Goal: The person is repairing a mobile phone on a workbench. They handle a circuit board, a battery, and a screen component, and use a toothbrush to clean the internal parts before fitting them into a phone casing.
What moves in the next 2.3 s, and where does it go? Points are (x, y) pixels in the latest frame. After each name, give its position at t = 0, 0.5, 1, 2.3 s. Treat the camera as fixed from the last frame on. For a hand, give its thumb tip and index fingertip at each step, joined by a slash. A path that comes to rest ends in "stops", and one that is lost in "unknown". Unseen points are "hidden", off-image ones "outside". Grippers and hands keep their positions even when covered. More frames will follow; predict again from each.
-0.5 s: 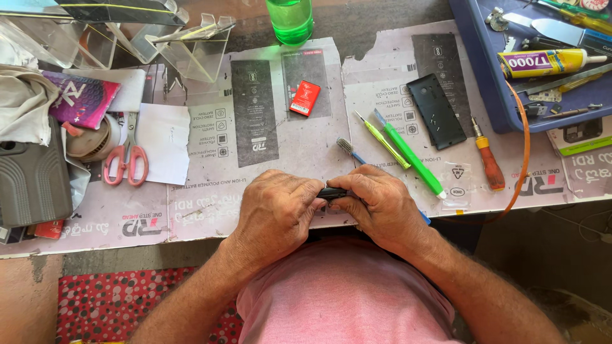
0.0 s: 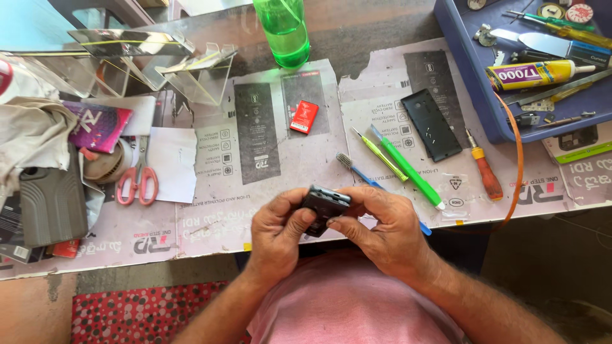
black mobile phone: (324, 205) (324, 210) (327, 213) (327, 182)
left hand: (312, 212)/(316, 196) (327, 218)/(327, 195) (331, 222)/(327, 202) (319, 194)/(337, 173)
right hand: (332, 225)/(336, 195) (331, 228)/(336, 207) (333, 228)/(337, 207) (323, 198)/(334, 150)

